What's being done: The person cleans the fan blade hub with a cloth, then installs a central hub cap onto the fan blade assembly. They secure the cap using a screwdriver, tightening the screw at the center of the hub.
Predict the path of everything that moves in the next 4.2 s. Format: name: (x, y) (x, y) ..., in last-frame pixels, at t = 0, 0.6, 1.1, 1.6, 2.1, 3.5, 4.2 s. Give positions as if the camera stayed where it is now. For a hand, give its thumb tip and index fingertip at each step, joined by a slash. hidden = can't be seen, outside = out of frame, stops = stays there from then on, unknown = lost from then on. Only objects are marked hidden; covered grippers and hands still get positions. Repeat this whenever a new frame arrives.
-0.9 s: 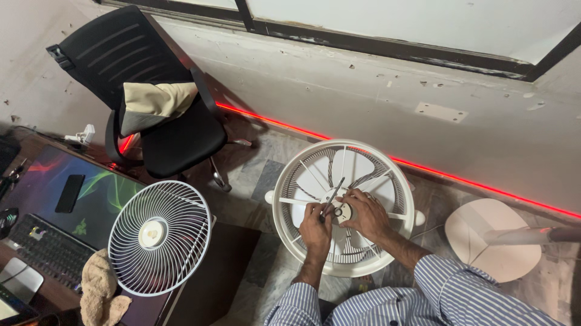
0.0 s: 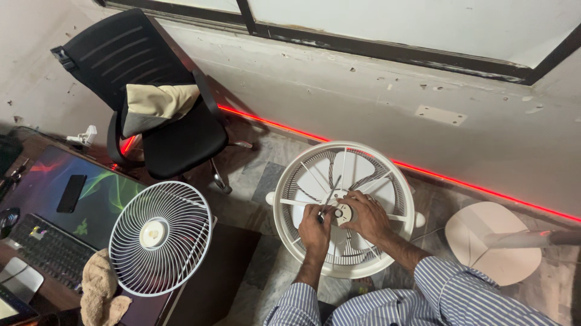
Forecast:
black-handled screwdriver: (330, 199) (334, 203) (333, 202) (320, 216) (322, 236) (328, 227) (331, 218)
left hand: (333, 210)/(328, 208) (332, 215)/(330, 205) (333, 211)/(330, 207) (324, 216)/(314, 206) (322, 250)/(315, 240) (325, 235)/(321, 239) (325, 230)/(323, 228)
right hand: (342, 230)/(340, 201) (342, 229)/(342, 203) (343, 230)/(340, 200) (343, 231)/(340, 201) (338, 213)/(339, 202) stops

